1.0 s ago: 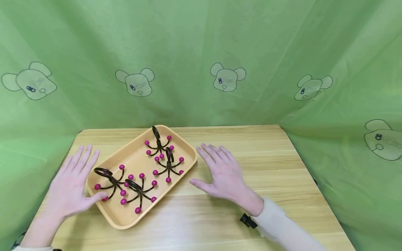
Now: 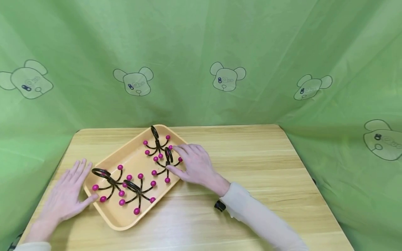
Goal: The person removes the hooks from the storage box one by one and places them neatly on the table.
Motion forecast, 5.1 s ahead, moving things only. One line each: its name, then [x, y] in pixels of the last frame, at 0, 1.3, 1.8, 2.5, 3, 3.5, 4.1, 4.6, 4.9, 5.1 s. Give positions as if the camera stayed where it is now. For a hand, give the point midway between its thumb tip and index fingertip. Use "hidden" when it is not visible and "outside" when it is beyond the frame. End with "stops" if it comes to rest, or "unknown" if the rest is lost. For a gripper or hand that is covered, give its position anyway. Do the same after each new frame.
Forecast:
dark six-arm hook with pink tips: [168, 165] [169, 163] [169, 162] [171, 160] [174, 154] [181, 148] [196, 141] [208, 137] [212, 138] [214, 139]
right hand: [181, 157] [179, 152] [179, 150] [179, 148] [183, 143] [190, 135] [207, 126] [219, 123] [224, 125] [225, 127]

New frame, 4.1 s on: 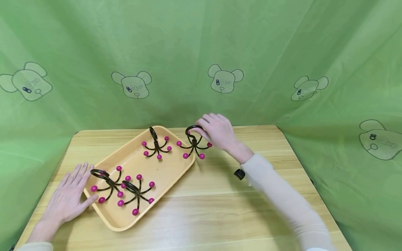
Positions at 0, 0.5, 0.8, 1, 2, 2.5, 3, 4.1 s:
dark six-arm hook with pink tips: [194, 142] [206, 139] [210, 139] [211, 140] [212, 144] stops
right hand: [205, 128] [217, 124] [221, 126] [223, 128] [223, 132] [224, 131] [225, 131] [193, 127]

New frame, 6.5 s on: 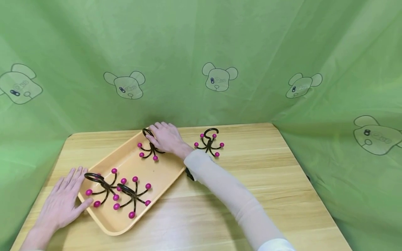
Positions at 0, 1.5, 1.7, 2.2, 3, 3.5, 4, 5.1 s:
dark six-arm hook with pink tips: [152, 145] [153, 143] [155, 144] [159, 147] [180, 156] [194, 157] [209, 159] [236, 149]
right hand: [159, 132] [160, 130] [162, 131] [168, 134] [190, 142] [205, 144] [222, 145] [250, 137]

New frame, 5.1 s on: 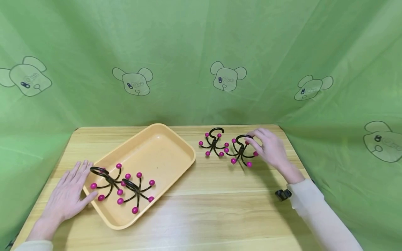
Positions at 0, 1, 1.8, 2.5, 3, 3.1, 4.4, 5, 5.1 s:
dark six-arm hook with pink tips: [242, 150] [247, 145] stops
right hand: [256, 138] [261, 133] [261, 131] [258, 129] [241, 130] [238, 131] [181, 161] [159, 174] [154, 177]

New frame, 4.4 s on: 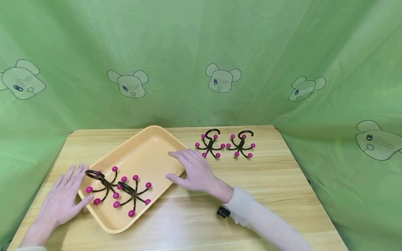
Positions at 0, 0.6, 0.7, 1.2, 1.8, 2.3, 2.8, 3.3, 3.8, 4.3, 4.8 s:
dark six-arm hook with pink tips: [133, 193] [133, 193] [133, 193] [133, 193] [134, 194] [133, 194] [134, 193] [138, 187] [148, 181] [159, 182] [175, 179]
right hand: [177, 163] [155, 176] [150, 179] [139, 183] [134, 186] [134, 186] [136, 184] [141, 178] [150, 173] [164, 171] [182, 169]

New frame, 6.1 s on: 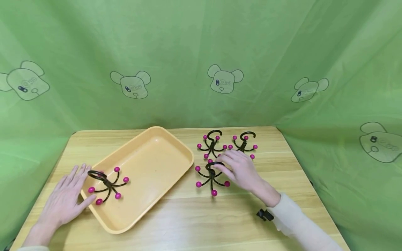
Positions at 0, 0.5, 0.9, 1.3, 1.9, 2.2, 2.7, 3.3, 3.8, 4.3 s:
right hand: [224, 163] [229, 165] [230, 165] [230, 165] [219, 162] [205, 163] [173, 169] [146, 177] [128, 178] [118, 171]

